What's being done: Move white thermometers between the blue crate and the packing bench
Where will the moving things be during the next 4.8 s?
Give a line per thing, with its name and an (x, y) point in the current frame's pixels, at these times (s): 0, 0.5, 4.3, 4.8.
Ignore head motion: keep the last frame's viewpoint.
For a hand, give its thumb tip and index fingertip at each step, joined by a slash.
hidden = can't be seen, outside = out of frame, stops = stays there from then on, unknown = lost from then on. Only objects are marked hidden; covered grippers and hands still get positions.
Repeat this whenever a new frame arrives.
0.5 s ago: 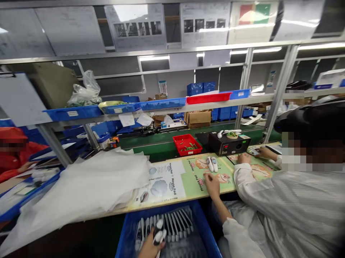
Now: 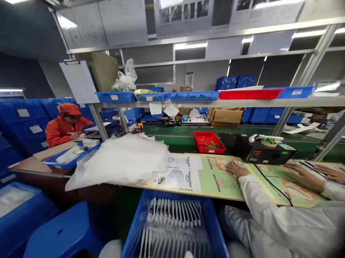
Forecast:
white thermometer: (171, 221) (171, 231) hidden hidden
left hand: (185, 239)/(175, 225) (176, 206)/(180, 211) unknown
right hand: (204, 187)/(202, 185) (203, 224)/(202, 211) (219, 180)/(219, 175) unknown

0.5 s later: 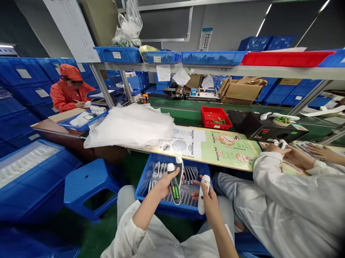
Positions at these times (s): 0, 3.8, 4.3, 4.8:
right hand: (201, 182)/(201, 174) (220, 153)/(220, 149) unknown

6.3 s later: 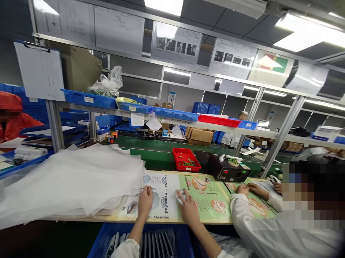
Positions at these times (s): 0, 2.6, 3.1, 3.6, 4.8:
white thermometer: hidden hidden hidden (157, 199) (208, 190)
white thermometer: hidden hidden hidden (167, 204) (213, 190)
right hand: (182, 203)/(178, 191) (166, 256)/(175, 227) (173, 246)/(171, 236) (165, 190)/(166, 195) (170, 197)/(173, 190)

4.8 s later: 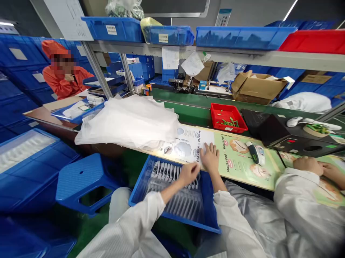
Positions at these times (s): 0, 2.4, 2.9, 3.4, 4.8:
white thermometer: hidden (178, 180) (165, 245) (126, 255) (180, 197)
white thermometer: hidden (181, 185) outside (179, 247) (201, 195)
left hand: (198, 167)/(199, 171) (176, 196)/(178, 183) outside/(173, 249) (141, 257)/(136, 247) (183, 194)/(185, 199)
right hand: (201, 149)/(206, 143) (200, 156)/(197, 154) outside/(169, 254) (177, 254)/(177, 247) (205, 193)/(196, 192)

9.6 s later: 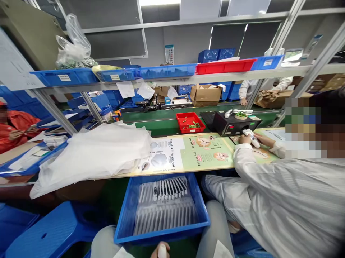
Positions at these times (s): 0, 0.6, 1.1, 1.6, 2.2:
white thermometer: hidden hidden (174, 207) (170, 152) (203, 146)
white thermometer: hidden (185, 233) (186, 190) (176, 157) (207, 144)

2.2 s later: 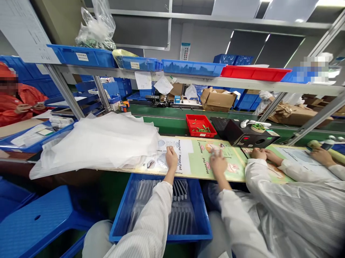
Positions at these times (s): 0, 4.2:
left hand: (170, 148)/(174, 147) (174, 177)/(172, 176)
right hand: (213, 157)/(213, 150) (198, 180)/(197, 176)

